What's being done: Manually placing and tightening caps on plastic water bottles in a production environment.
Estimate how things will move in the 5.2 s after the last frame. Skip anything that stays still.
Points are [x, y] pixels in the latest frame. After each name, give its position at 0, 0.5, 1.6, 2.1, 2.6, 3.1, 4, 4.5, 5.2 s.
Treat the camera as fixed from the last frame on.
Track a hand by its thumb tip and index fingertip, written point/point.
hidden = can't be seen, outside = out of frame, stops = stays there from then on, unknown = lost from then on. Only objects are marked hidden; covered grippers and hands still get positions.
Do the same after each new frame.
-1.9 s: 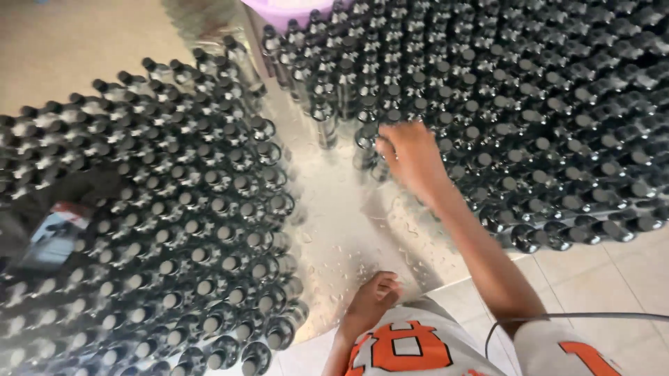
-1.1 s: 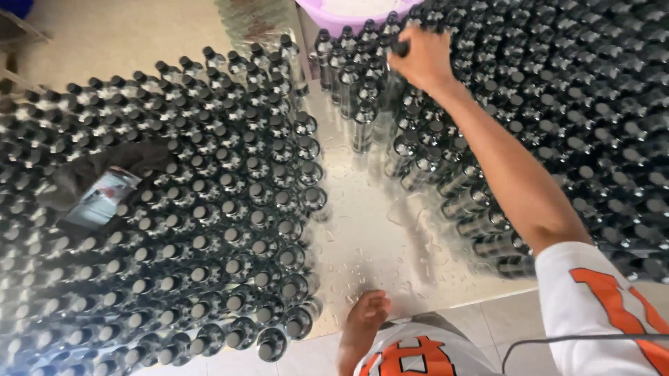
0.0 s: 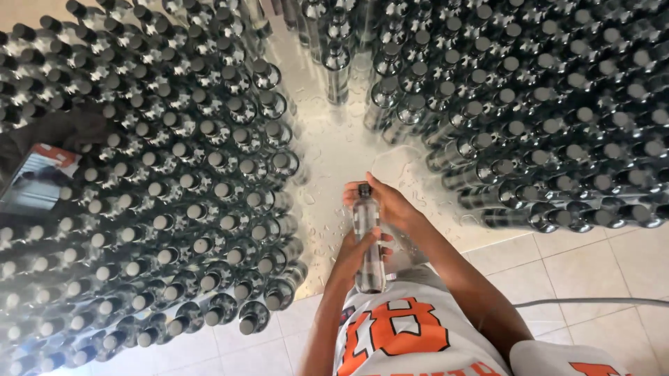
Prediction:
clear bottle with black cap: [368, 240] [370, 243] [370, 245] [366, 254] [367, 246] [375, 257] [368, 256] [365, 256] [372, 244]
left hand: [377, 227]/[377, 225] [382, 228]/[382, 230] [379, 244]/[387, 232] [358, 249]/[394, 241] [385, 240]/[383, 239] [365, 242]/[404, 246] [374, 242]/[391, 250] [372, 240]/[386, 255] [398, 248]/[374, 235]
right hand: [366, 172]/[346, 186] [371, 180]/[354, 189] [374, 174]/[358, 183] [386, 176]/[345, 190] [375, 188]/[361, 190] [397, 186]/[367, 195] [392, 183]/[361, 190] [390, 192]/[376, 201] [390, 197]/[385, 205]

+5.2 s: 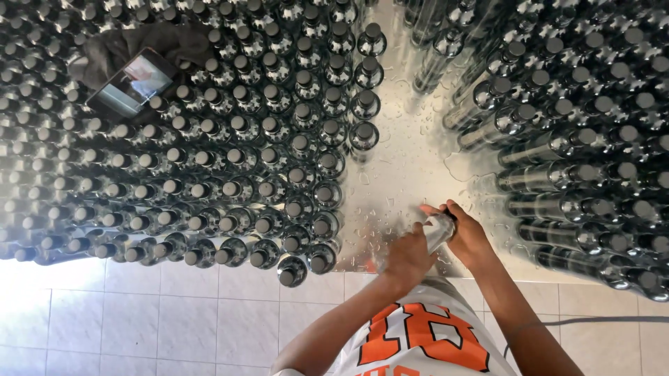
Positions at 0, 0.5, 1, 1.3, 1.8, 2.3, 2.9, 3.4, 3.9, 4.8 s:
clear bottle with black cap: [418, 241] [430, 223] [465, 74] outside [375, 9] outside stops
clear bottle with black cap: hidden hidden hidden hidden hidden hidden hidden outside outside [472, 208]
left hand: [440, 254]/[418, 234] [441, 236]/[426, 209] [447, 230]/[408, 184] [430, 233]/[403, 192] [423, 205]/[409, 185] [385, 164]/[384, 157] [394, 176]/[390, 160] [405, 216]/[411, 203] [420, 209]/[430, 201] [400, 22]/[400, 16]
right hand: [448, 202]/[441, 209] [452, 203]/[448, 190] [481, 60]/[501, 31] outside [368, 7]/outside [407, 63]/[388, 69] outside outside outside [471, 223]/[477, 210]

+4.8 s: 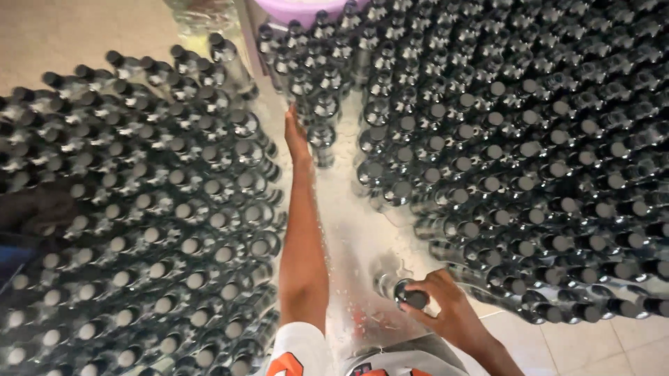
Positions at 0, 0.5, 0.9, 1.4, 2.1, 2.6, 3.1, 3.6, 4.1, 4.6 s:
clear bottle with black cap: [400, 290] [402, 286] [398, 283] [396, 286] [393, 282] [397, 277] [396, 284] [389, 293] [384, 322] [343, 324]
clear uncapped water bottle: [322, 142] [323, 142] [332, 140] [347, 133] [342, 141] stops
clear uncapped water bottle: [324, 110] [330, 113] [335, 109] [348, 103] hidden hidden hidden hidden hidden hidden
clear uncapped water bottle: hidden [290, 76] [290, 76] [290, 76] [283, 88] [300, 116] [318, 121] [326, 124] stops
clear uncapped water bottle: [271, 50] [271, 50] [271, 50] [271, 50] [276, 76] [280, 91] [298, 100] [306, 104] stops
left hand: [290, 116]/[290, 106] [304, 125]/[311, 114] [315, 121]/[313, 115] [310, 117]/[312, 112] [238, 67]/[253, 66] [264, 98]/[278, 90] [283, 113]/[285, 106] [295, 132]/[288, 120] [365, 333]/[388, 301] [354, 321]/[355, 314]
right hand: [403, 309]/[405, 291] [404, 302]/[404, 283] [402, 297]/[402, 280] [400, 302]/[401, 285] [400, 298]/[402, 281] [409, 284]/[410, 270] [403, 296]/[405, 279] [388, 310]/[391, 289] [392, 320]/[389, 303] [348, 254]/[327, 262]

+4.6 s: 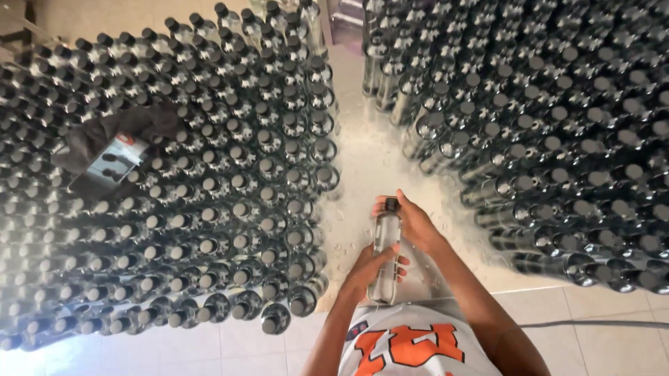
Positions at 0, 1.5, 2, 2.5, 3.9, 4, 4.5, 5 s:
clear bottle with black cap: [386, 252] [374, 266] [372, 270] [376, 265] [389, 267] stops
left hand: [398, 245]/[398, 245] [370, 273]/[394, 261] [362, 263]/[404, 260] [389, 261]/[396, 258] [401, 264]/[408, 265] [405, 266]/[406, 264] [398, 254]/[415, 275] [405, 269]/[410, 268]
right hand: [398, 190]/[376, 199] [408, 212]/[403, 201] [394, 201]/[359, 205] [388, 205]/[375, 210] [409, 204]/[393, 211] [408, 205]/[394, 212] [434, 202]/[397, 201] [414, 211]/[399, 217]

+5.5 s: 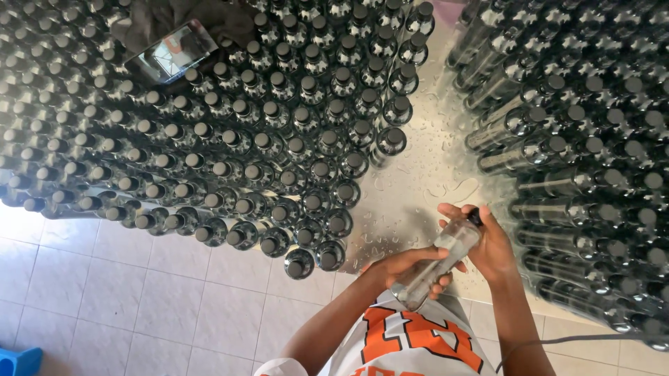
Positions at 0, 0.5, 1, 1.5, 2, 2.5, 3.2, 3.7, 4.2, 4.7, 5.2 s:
clear bottle with black cap: [440, 260] [437, 249] [426, 249] [450, 213] outside outside [435, 2] stops
clear bottle with black cap: hidden hidden hidden hidden hidden hidden hidden [522, 159] [484, 156] [475, 251] [449, 245]
left hand: [446, 250]/[450, 270] [447, 269]/[428, 246] [437, 246]/[439, 229] [443, 237]/[436, 198] [448, 219]/[431, 177] [439, 230]/[429, 196] [440, 240]/[443, 222] [461, 277]/[467, 269] [437, 253]/[437, 237] [474, 291]/[479, 238] [472, 248]/[463, 240]
right hand: [487, 209]/[463, 209] [466, 217]/[455, 216] [463, 221]/[456, 233] [474, 192]/[473, 193] outside outside [542, 78]/[507, 51] [517, 143]/[539, 130] [474, 155]/[488, 150] [496, 225]/[491, 214] [467, 196]/[454, 187]

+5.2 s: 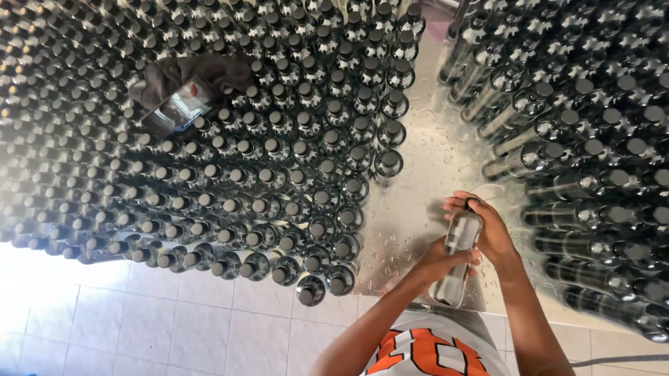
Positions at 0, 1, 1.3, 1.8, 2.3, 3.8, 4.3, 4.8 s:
clear bottle with black cap: [457, 254] [456, 251] [457, 251] [456, 260] [451, 265] [446, 259] [450, 270] [448, 273]
left hand: [478, 254]/[469, 247] [472, 254]/[469, 245] [472, 263]/[473, 247] [468, 270]/[476, 260] [456, 271]/[476, 265] [463, 269]/[454, 253] [459, 265]/[470, 277] [460, 274]/[468, 278]
right hand: [469, 202]/[455, 195] [465, 199]/[453, 194] [478, 213]/[462, 203] [467, 216]/[468, 199] [499, 197]/[444, 198] [484, 207]/[459, 208] [493, 210]/[467, 213] [494, 211]/[455, 209]

